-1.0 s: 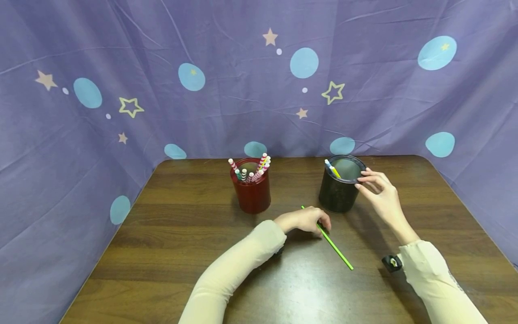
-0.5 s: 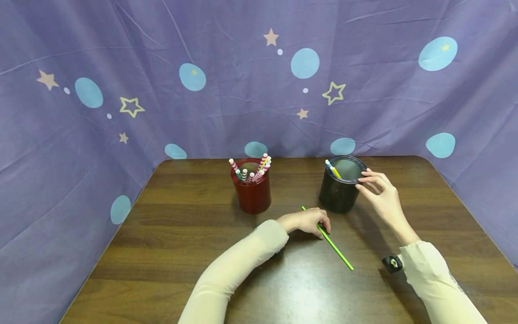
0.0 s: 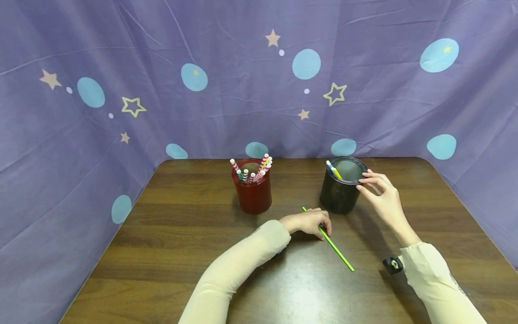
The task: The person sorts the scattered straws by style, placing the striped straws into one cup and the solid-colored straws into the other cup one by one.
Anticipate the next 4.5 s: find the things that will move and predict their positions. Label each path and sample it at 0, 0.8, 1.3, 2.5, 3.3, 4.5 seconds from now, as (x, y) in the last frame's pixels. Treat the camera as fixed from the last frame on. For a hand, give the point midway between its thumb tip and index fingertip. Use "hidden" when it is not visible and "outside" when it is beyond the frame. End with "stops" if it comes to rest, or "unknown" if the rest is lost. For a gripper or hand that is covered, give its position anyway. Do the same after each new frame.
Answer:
solid green straw: (329, 239) (328, 239) (328, 238) (333, 222) (328, 201) (330, 166)
left hand: (321, 239) (320, 240) (320, 238) (321, 224) (320, 205) (324, 171)

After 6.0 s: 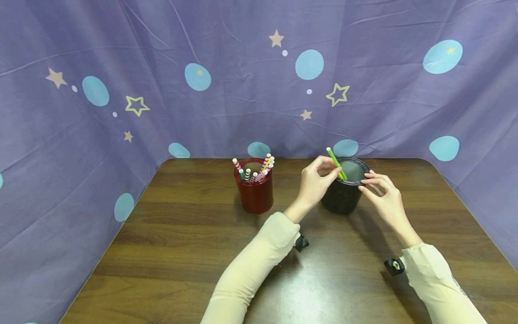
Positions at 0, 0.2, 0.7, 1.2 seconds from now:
solid green straw: (341, 171) (342, 172) (341, 174) (356, 179)
left hand: (333, 167) (334, 168) (334, 171) (322, 181)

